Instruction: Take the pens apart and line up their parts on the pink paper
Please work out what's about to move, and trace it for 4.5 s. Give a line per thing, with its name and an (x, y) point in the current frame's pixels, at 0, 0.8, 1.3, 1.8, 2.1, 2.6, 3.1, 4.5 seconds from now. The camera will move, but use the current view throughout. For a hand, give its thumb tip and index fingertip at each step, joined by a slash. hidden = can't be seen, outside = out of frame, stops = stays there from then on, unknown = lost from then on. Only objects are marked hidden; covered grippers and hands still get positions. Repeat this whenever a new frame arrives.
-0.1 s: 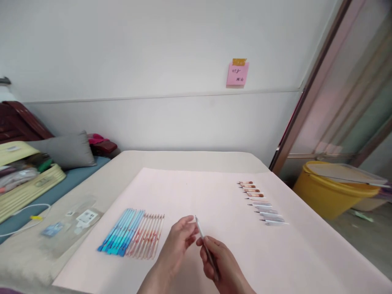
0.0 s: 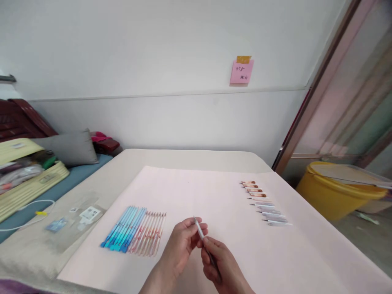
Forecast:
white gel pen barrel: (202, 236) (200, 235) (200, 233) (201, 232) (200, 232) (200, 231) (198, 232) (196, 228)
left hand: (197, 223)/(201, 220) (197, 223)/(197, 227) (197, 223)/(196, 222) (196, 224)/(198, 221) (197, 224)/(198, 223) (199, 227)/(200, 223) (198, 226)/(196, 227) (197, 224)/(194, 227)
right hand: (204, 235)/(202, 246) (201, 240)/(205, 255) (203, 239)/(207, 257) (205, 239)/(209, 254) (205, 239)/(209, 254) (205, 238)/(204, 246) (205, 240)/(205, 247) (207, 240)/(203, 240)

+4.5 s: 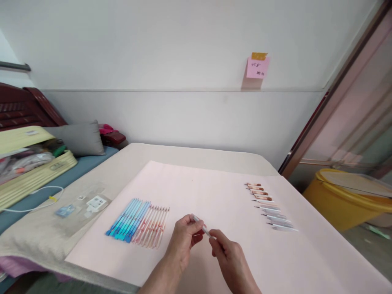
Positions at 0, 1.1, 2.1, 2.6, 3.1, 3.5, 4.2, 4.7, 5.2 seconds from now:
white gel pen barrel: (201, 225) (192, 219) (193, 225) (196, 231) (195, 227) (193, 226) (208, 234) (207, 237) (213, 241)
thin pen refill: (208, 234) (211, 229) (209, 236) (209, 235) (209, 234) (209, 233) (211, 228) (208, 234) (214, 240)
left hand: (203, 221)/(199, 224) (193, 215)/(193, 218) (194, 218)/(193, 222) (197, 222)/(198, 228) (194, 219)/(196, 225) (192, 218)/(194, 223) (206, 225)/(205, 228) (207, 229)/(203, 229) (214, 237)/(212, 235)
right hand: (212, 238)/(207, 237) (219, 235)/(215, 236) (223, 243)/(218, 245) (229, 246)/(218, 238) (231, 246)/(216, 235) (231, 243)/(216, 235) (222, 234)/(214, 232) (219, 238)/(211, 236) (219, 234)/(215, 227)

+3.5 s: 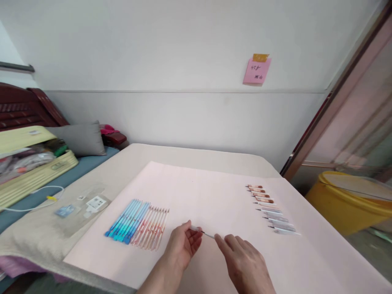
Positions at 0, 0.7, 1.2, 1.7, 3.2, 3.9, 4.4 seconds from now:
white gel pen barrel: (193, 228) (208, 237) (207, 239) (213, 243) (211, 236) (296, 251) (297, 241)
thin pen refill: (209, 235) (211, 230) (208, 236) (215, 243) (209, 234) (297, 247) (298, 237)
left hand: (192, 220)/(194, 225) (206, 227)/(205, 230) (207, 231)/(203, 232) (214, 240)/(212, 238) (209, 234)/(208, 233) (216, 231)/(211, 228) (223, 234)/(217, 230)
right hand: (231, 246)/(217, 237) (223, 236)/(214, 235) (219, 241)/(211, 239) (220, 237)/(216, 230) (211, 238)/(208, 228) (301, 254)/(291, 242) (305, 244)/(293, 235)

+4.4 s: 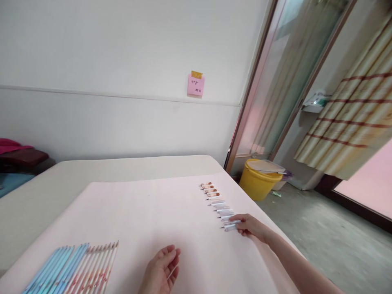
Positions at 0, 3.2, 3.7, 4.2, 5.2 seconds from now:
pale pink gel pen barrel: (110, 268) (122, 259) (134, 252) (146, 257) (151, 253)
left hand: (177, 249)/(172, 246) (150, 274)/(146, 250) (145, 269)/(144, 249) (145, 252)/(141, 236) (142, 247)/(147, 249)

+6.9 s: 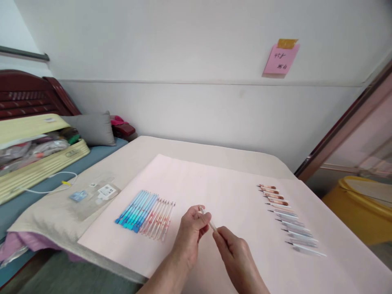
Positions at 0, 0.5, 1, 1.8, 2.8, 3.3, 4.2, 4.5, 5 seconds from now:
pale pink gel pen barrel: (209, 223) (211, 219) (210, 221) (194, 208) (193, 209) (207, 222) (214, 234) (216, 236) (224, 244)
thin pen refill: hidden hidden hidden (208, 225) (211, 226) (215, 220) (216, 230) (218, 231) (224, 239)
left hand: (208, 214)/(206, 206) (209, 215)/(205, 203) (209, 214)/(204, 203) (189, 199)/(188, 200) (189, 200)/(189, 202) (203, 211)/(203, 217) (214, 223)/(210, 225) (218, 226)/(215, 227) (225, 236)/(223, 235)
right hand: (214, 231)/(223, 247) (216, 232)/(224, 247) (216, 232)/(224, 247) (213, 234)/(222, 249) (219, 232)/(221, 236) (224, 224)/(225, 234) (220, 225)/(225, 236) (224, 224)/(219, 229) (221, 225)/(219, 230)

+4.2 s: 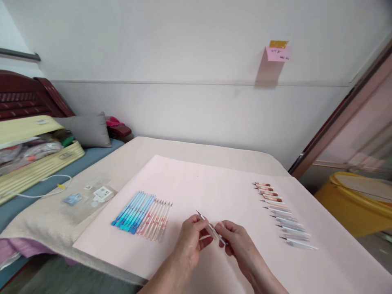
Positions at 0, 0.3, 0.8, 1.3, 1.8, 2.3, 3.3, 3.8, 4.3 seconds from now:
pale pink gel pen barrel: (210, 232) (212, 233) (220, 242) (216, 236) (208, 227) (205, 223) (214, 222) (299, 273) (313, 274)
thin pen refill: (211, 228) (213, 229) (219, 237) (214, 232) (207, 225) (205, 222) (215, 221) (296, 267) (310, 270)
left hand: (210, 222)/(206, 224) (213, 224)/(211, 226) (221, 234)/(219, 233) (217, 226)/(214, 230) (211, 223)/(211, 225) (208, 222)/(207, 223) (206, 216)/(203, 212) (210, 218)/(209, 216) (217, 222)/(216, 221)
right hand: (216, 223)/(220, 234) (219, 222)/(214, 227) (217, 223)/(215, 228) (218, 232)/(213, 231) (212, 228)/(209, 221) (210, 226)/(209, 220) (218, 224)/(216, 218) (293, 264)/(286, 254) (325, 277)/(315, 263)

